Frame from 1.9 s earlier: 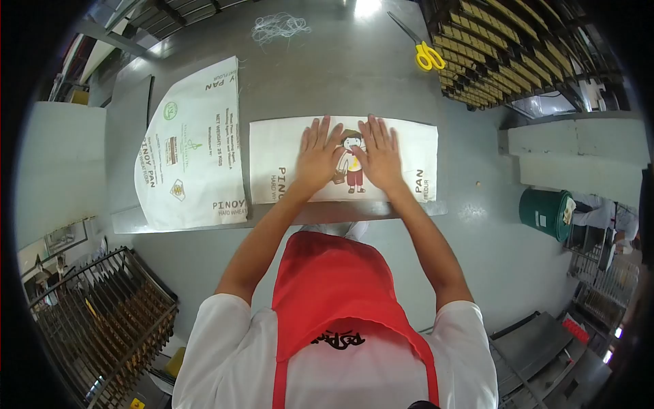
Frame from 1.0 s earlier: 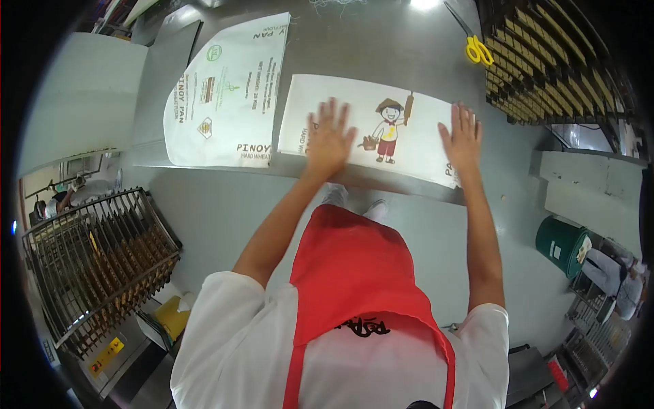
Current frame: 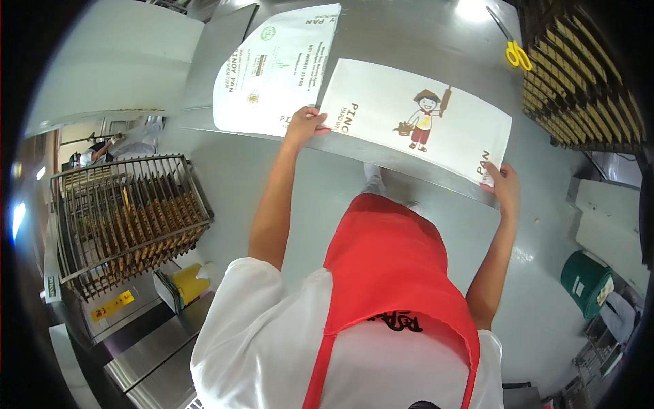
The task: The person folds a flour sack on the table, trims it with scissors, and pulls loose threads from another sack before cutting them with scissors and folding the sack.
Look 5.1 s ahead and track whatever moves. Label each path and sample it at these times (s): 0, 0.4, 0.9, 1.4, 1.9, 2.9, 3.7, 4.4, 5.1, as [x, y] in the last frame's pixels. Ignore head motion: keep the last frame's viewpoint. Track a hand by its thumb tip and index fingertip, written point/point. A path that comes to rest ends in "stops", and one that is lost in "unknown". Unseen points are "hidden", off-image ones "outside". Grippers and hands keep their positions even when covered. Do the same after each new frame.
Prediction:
white flour sack with cartoon baker print: [417, 115] [416, 116] [417, 117] [416, 114] [413, 115] [418, 108] outside [398, 147] [392, 113]
left hand: [326, 114]/[321, 115] [326, 116]/[323, 115] [325, 120]/[318, 111] [411, 95]/[412, 75] [352, 71]/[338, 52] [378, 60]/[371, 47] unknown
right hand: [487, 162]/[488, 167] [486, 165]/[491, 171] [488, 164]/[496, 163] [406, 111]/[415, 87] unknown

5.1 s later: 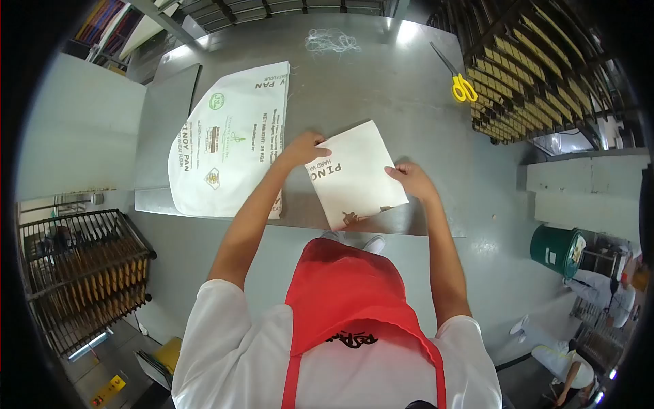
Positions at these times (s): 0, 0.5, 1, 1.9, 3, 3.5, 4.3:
white flour sack with cartoon baker print: [356, 176] [358, 176] [359, 177] [360, 177] [397, 171] [396, 170] [384, 193]
left hand: [328, 155]/[322, 147] [331, 151]/[323, 145] [331, 147]/[322, 138] [349, 147]/[339, 137] [352, 178]/[357, 171] [376, 155]/[364, 148] [340, 211]/[346, 198]
right hand: [386, 169]/[389, 179] [388, 171]/[394, 179] [390, 171]/[397, 177] [394, 202]/[420, 182] [425, 212]/[426, 202] [425, 167]/[430, 162] [422, 220]/[413, 215]

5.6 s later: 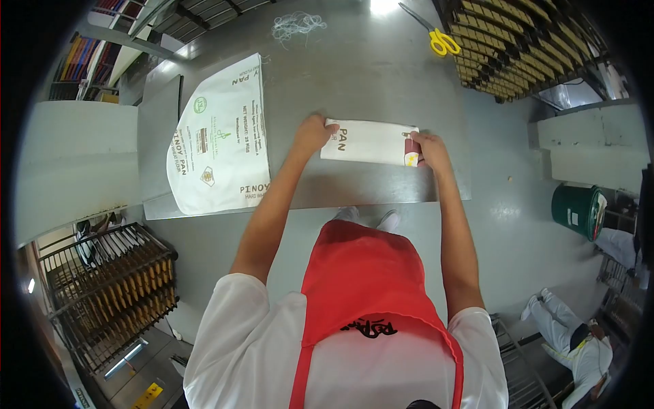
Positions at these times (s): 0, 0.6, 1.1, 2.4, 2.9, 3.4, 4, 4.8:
white flour sack with cartoon baker print: [371, 142] [371, 142] [374, 143] [381, 164] [381, 160] [373, 153] [361, 138] [378, 128]
left hand: [337, 128]/[323, 129] [337, 129]/[323, 123] [383, 137]/[381, 119] [427, 154]/[403, 145] [346, 148]/[328, 137] [344, 141]/[339, 136] [401, 135]/[401, 125] [404, 165]/[405, 174]
right hand: [414, 131]/[412, 144] [351, 141]/[361, 116] unknown

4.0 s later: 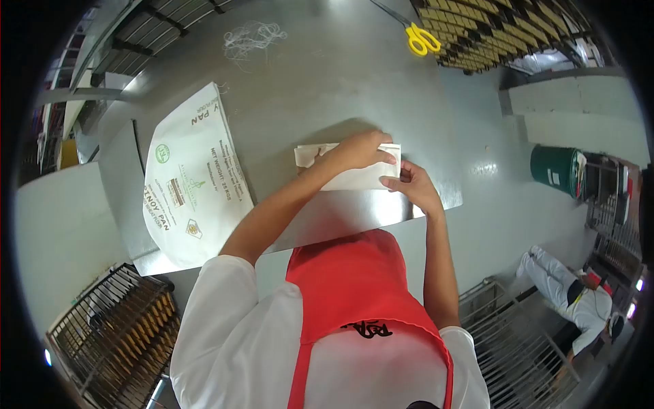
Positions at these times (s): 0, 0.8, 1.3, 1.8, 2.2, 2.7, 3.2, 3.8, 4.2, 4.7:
white flour sack with cartoon baker print: [349, 170] [366, 156] [370, 146] [358, 155] [353, 160] [373, 166] [409, 198] [397, 207] [397, 200] [394, 187]
yellow-handled scissors: [411, 29] [411, 29] [411, 29] [411, 29] [411, 35] [433, 158] [467, 203] [448, 196] [449, 184] [444, 255]
left hand: [392, 163]/[388, 147] [401, 197]/[400, 201] [403, 158]/[411, 160] [389, 174]/[389, 170] [384, 181]/[382, 172] [406, 187]/[404, 182] [433, 213]/[431, 206] [422, 217]/[422, 212] [421, 210]/[422, 205] [424, 196]/[419, 189]
right hand: [386, 177]/[388, 168] [406, 168]/[406, 169] [413, 160]/[411, 156] [439, 62]/[440, 57] [416, 50]/[426, 47] [418, 179]/[419, 177] [444, 217]/[449, 211] [432, 223]/[435, 213] [432, 212]/[435, 201] [435, 280]/[431, 268]

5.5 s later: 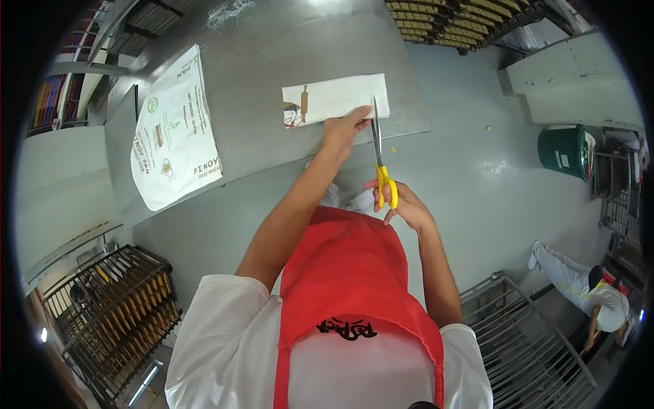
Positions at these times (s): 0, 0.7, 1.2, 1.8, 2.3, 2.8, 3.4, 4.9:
white flour sack with cartoon baker print: [335, 99] [337, 101] [337, 100] [338, 101] [338, 102] [347, 95] [361, 90] [363, 102]
yellow-handled scissors: [380, 166] [379, 148] [376, 149] [380, 146] [376, 150] [380, 153] [387, 152] [394, 172]
left hand: [367, 108]/[364, 105] [370, 110]/[368, 109] [369, 110]/[368, 110] [370, 113]/[367, 112] [369, 115]/[366, 115] [379, 116]/[372, 114] [387, 115]/[380, 104] [391, 134]/[386, 122]
right hand: [378, 186]/[367, 188] [379, 156]/[373, 179] [368, 158]/[372, 181] [378, 151]/[375, 177] [369, 157]/[371, 181] [367, 160]/[369, 180] [373, 160]/[377, 181] [388, 177]/[385, 202]

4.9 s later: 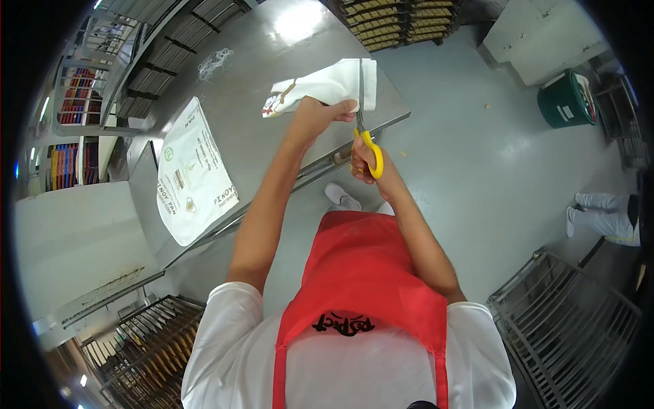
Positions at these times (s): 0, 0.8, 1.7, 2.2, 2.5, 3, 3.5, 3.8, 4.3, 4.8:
white flour sack with cartoon baker print: [322, 87] [317, 77] [324, 79] [321, 81] [320, 85] [321, 82] [306, 85] [266, 75] [264, 91] [269, 82]
yellow-handled scissors: [362, 130] [362, 121] [367, 124] [367, 129] [366, 128] [368, 129] [349, 121] [344, 135] [384, 163] [375, 164]
left hand: [353, 104]/[349, 98] [353, 86]/[346, 84] [362, 95]/[356, 94] [358, 91]/[353, 101] [356, 103]/[345, 108] [359, 99]/[346, 106] [339, 97]/[332, 107] [290, 71]/[290, 73] [237, 118]/[236, 126] [248, 105]/[243, 105]
right hand: [357, 136]/[368, 165] [352, 129]/[367, 161] [357, 136]/[358, 158] [355, 141]/[365, 164] [359, 137]/[367, 166] [358, 139]/[370, 166] [343, 130]/[355, 157] [355, 149]/[360, 168] [402, 168]/[399, 196] [388, 175]/[393, 197]

